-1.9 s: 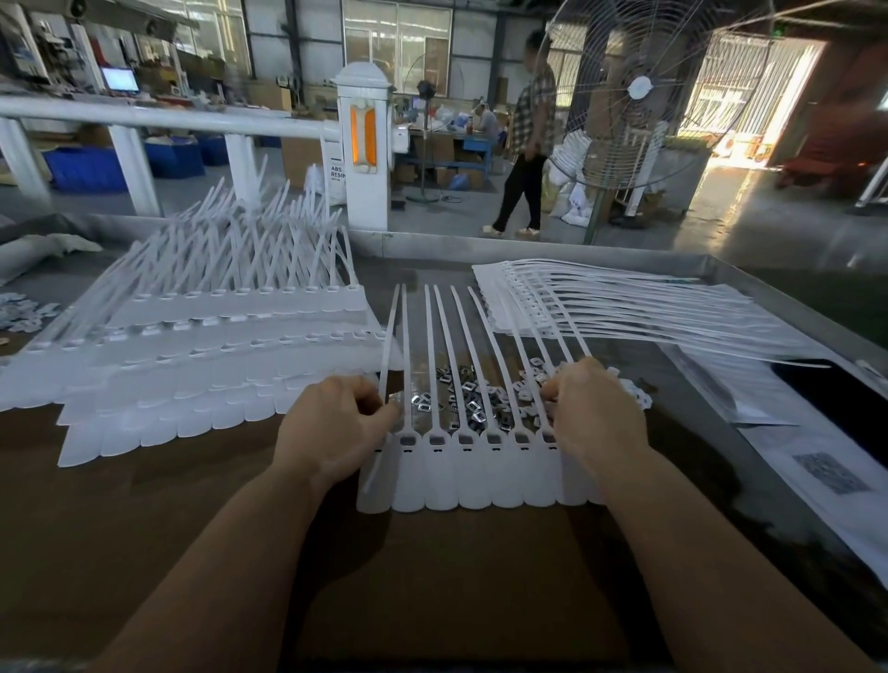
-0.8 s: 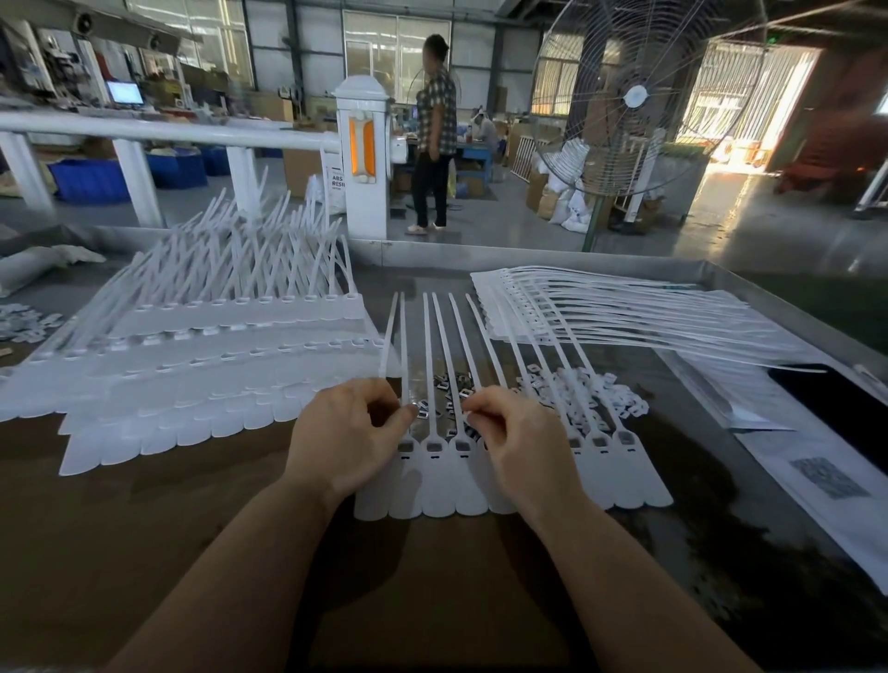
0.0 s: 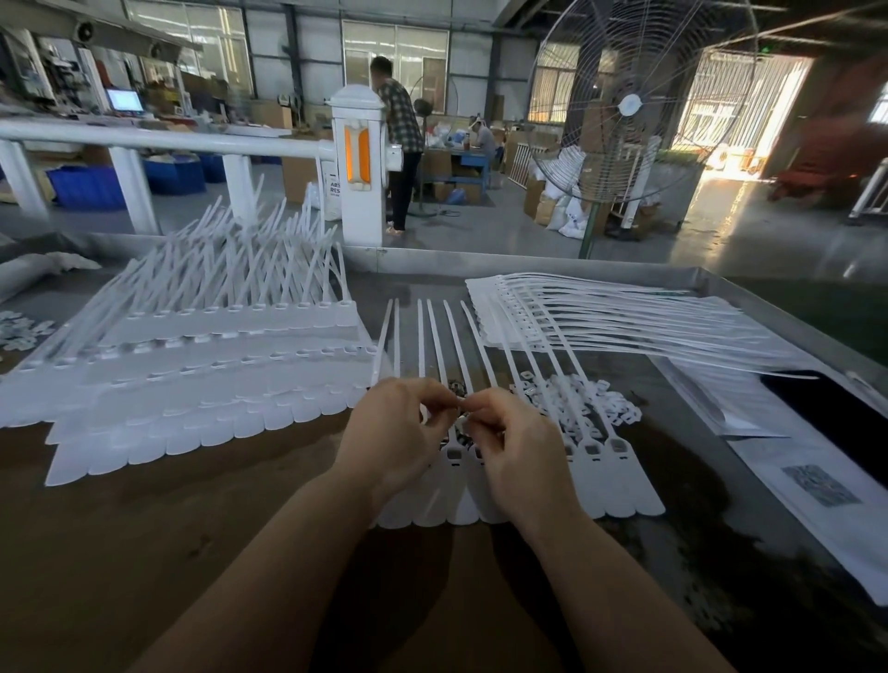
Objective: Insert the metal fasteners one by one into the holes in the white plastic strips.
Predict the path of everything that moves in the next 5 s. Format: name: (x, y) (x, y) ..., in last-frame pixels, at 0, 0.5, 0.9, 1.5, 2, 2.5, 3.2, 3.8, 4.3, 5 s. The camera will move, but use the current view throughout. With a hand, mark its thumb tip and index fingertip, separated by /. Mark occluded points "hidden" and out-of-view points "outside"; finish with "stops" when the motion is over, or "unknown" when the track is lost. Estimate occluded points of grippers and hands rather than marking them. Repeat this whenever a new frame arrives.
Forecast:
small metal fastener: (462, 407) (457, 415) (457, 418) (441, 412) (406, 412) (413, 409) (398, 447) (397, 451) hidden hidden
left hand: (455, 403)/(467, 396) (452, 416)/(461, 405) (456, 421)/(457, 418) (438, 412)/(448, 404) (403, 406)/(405, 407) (406, 401)/(424, 401) (402, 442)/(402, 444) (407, 449)/(395, 425) (398, 443)/(396, 424) (392, 425)/(398, 422)
right hand: (470, 417)/(457, 404) (466, 424)/(453, 406) (466, 426)/(453, 408) (465, 422)/(453, 407) (467, 422)/(458, 409) (467, 421)/(455, 411) (468, 424)/(455, 412) (469, 421)/(454, 413) (542, 406)/(532, 387) (541, 397)/(529, 386)

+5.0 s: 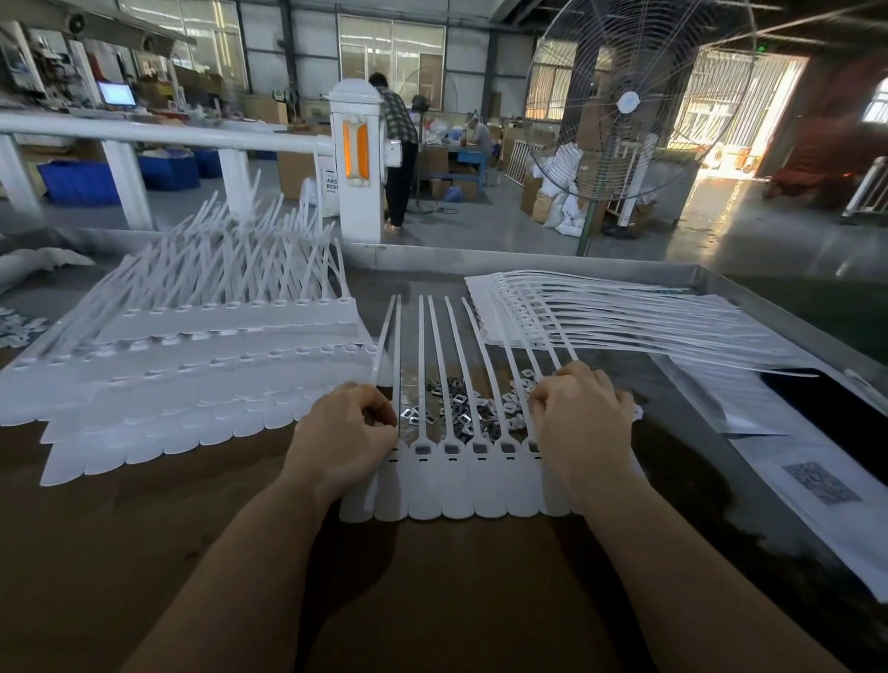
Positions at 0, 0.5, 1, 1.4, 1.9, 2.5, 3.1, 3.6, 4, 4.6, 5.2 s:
small metal fastener: hidden (476, 387) (467, 400) (463, 406) (440, 406) (419, 436) (419, 443) (420, 444) hidden hidden hidden
left hand: (392, 425)/(399, 421) (396, 407)/(403, 400) (446, 382)/(454, 376) (461, 403)/(469, 396) (435, 405)/(442, 402) (428, 429)/(423, 431) (427, 441)/(417, 441) (425, 439)/(413, 433) (424, 424)/(416, 424) (425, 424)/(415, 427) (420, 408)/(425, 409)
right hand: (542, 396)/(530, 385) (476, 383)/(472, 387) (472, 405)/(462, 391) (470, 408)/(461, 401) (462, 408)/(453, 403) (464, 418)/(452, 412) (464, 420)/(451, 415) (467, 417)/(454, 412) (563, 390)/(551, 379) (564, 410)/(553, 392) (482, 398)/(470, 393)

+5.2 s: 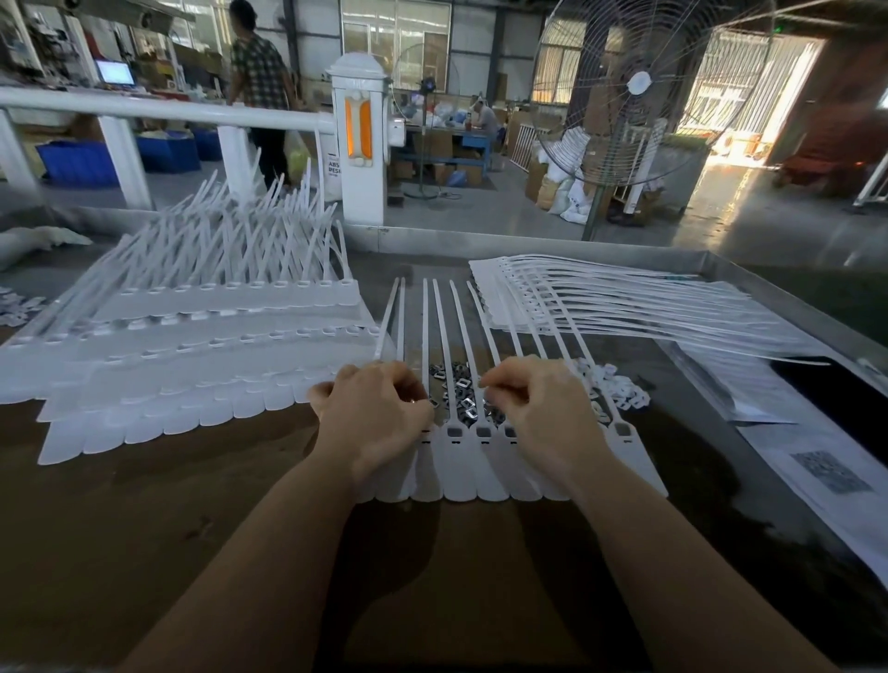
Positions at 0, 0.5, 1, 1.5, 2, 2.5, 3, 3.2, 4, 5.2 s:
small metal fastener: (483, 386) (467, 399) (466, 390) (463, 385) (460, 413) (453, 424) (454, 428) (455, 429) hidden hidden
small metal fastener: hidden hidden (481, 391) (483, 393) (488, 392) (492, 390) (490, 390) (491, 391) (480, 414) (477, 425)
left hand: (422, 391)/(427, 393) (468, 405)/(474, 384) (463, 398)/(474, 381) (457, 392)/(475, 374) (463, 409)/(470, 409) (459, 411)/(460, 416) (462, 416)/(462, 420) (464, 417)/(458, 413) (458, 418)/(445, 414) (459, 416)/(448, 414)
right hand: (486, 382)/(473, 377) (470, 403)/(454, 393) (483, 394)/(473, 383) (487, 395)/(477, 382) (490, 391)/(484, 383) (500, 386)/(484, 378) (496, 388)/(481, 380) (496, 388)/(481, 379) (480, 408)/(477, 414) (478, 413)/(464, 416)

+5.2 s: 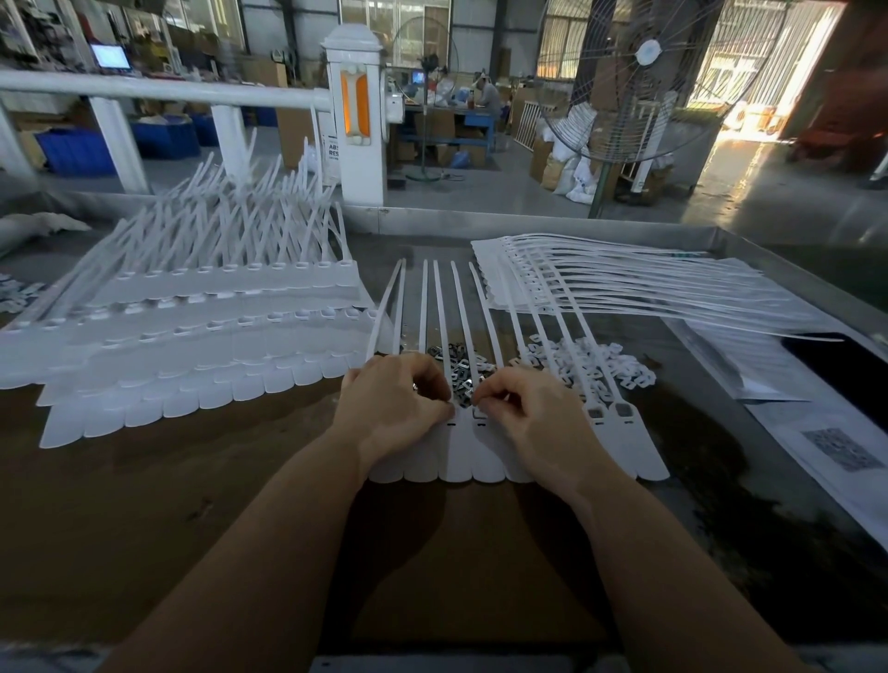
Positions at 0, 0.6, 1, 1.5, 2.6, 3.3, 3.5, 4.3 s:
right hand: (478, 393)/(464, 396) (500, 403)/(470, 404) (504, 404)/(474, 408) (509, 401)/(477, 406) (562, 374)/(555, 364) (569, 371)/(559, 360) (561, 372)/(551, 360) (565, 374)/(565, 367)

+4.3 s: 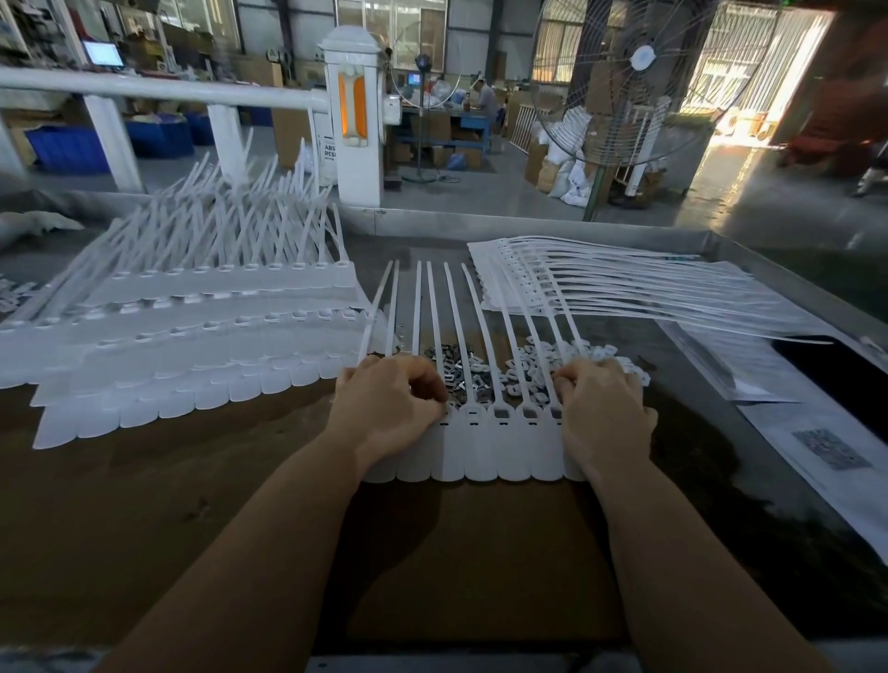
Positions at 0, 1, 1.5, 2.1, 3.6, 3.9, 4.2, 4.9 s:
small metal fastener: hidden (498, 381) (504, 401) (502, 402) stops
right hand: (561, 375)/(561, 368) (503, 369)/(497, 365) (506, 391)/(503, 401) (497, 399)/(502, 392) (556, 374)/(544, 358) (556, 374)/(546, 366) (567, 368)/(558, 367) (565, 359)/(552, 351)

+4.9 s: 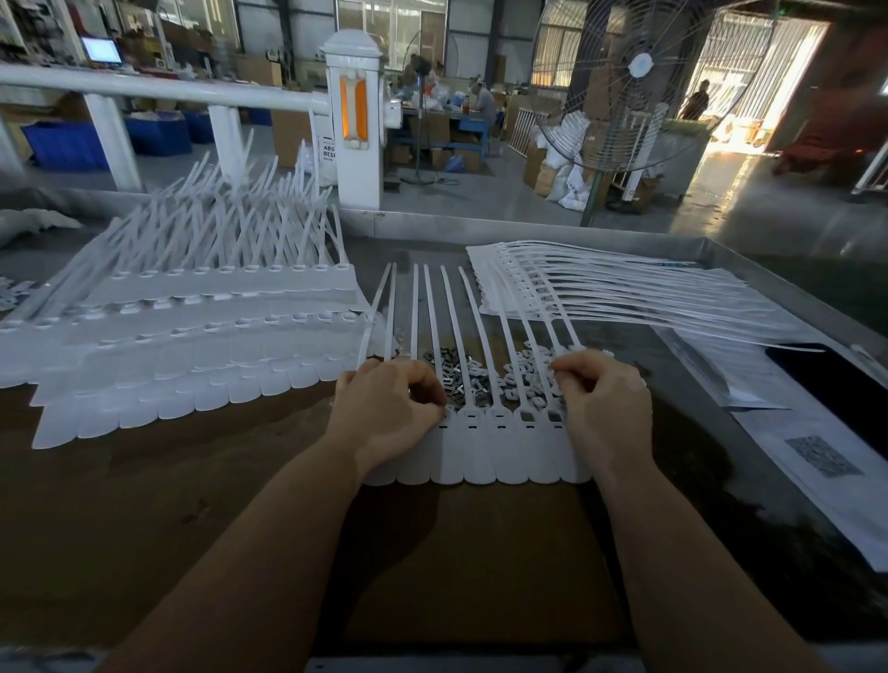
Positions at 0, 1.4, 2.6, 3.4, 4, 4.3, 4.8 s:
small metal fastener: hidden hidden hidden hidden hidden (552, 381) (556, 359)
right hand: (564, 364)/(551, 357) (558, 374)/(551, 358) (554, 380)/(546, 372) (568, 363)/(568, 369) (556, 380)/(544, 368) (554, 377)/(549, 372) (564, 356)/(556, 345)

